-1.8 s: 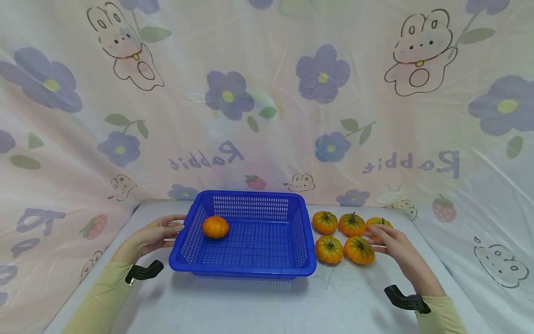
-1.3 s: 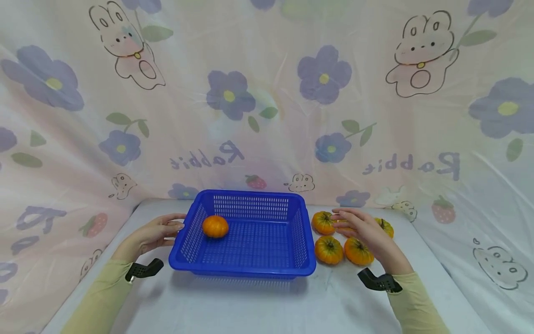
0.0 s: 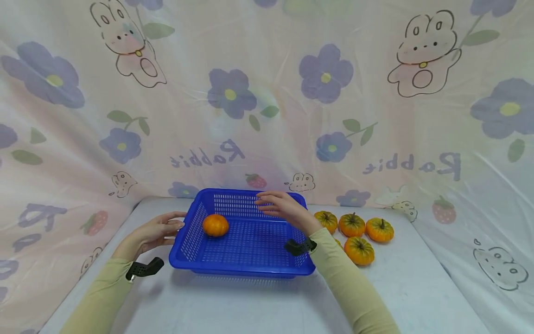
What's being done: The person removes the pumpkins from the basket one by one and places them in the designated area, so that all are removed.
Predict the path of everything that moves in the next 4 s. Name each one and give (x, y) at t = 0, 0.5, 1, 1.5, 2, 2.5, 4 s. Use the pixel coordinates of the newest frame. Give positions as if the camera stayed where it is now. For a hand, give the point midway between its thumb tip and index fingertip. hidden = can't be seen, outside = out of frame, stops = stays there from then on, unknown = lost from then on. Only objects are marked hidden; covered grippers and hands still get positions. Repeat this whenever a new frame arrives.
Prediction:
small orange pumpkin: (215, 225) (215, 225) (215, 225) (215, 225) (215, 225) (215, 226) (211, 236)
right hand: (262, 197) (245, 200) (234, 203) (226, 205) (221, 214) (219, 222) (212, 236)

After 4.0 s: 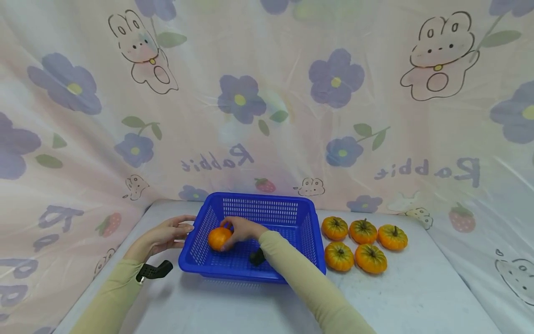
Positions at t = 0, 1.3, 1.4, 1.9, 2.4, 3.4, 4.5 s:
small orange pumpkin: (220, 239) (221, 234) (222, 235) (227, 228) (238, 209) (265, 196) (327, 208)
right hand: (221, 239) (224, 231) (224, 232) (229, 224) (242, 205) (272, 190) (337, 202)

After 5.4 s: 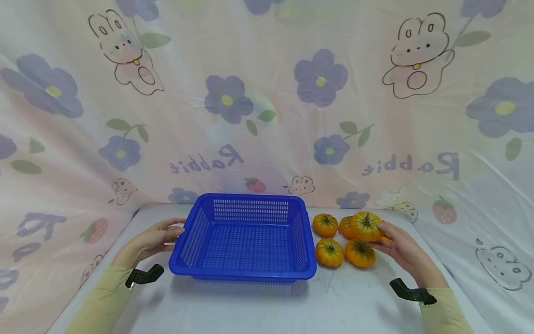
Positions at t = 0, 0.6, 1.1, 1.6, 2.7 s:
small orange pumpkin: (366, 226) (390, 243) (393, 250) (391, 254) (387, 255)
right hand: (382, 224) (408, 240) (414, 248) (412, 253) unknown

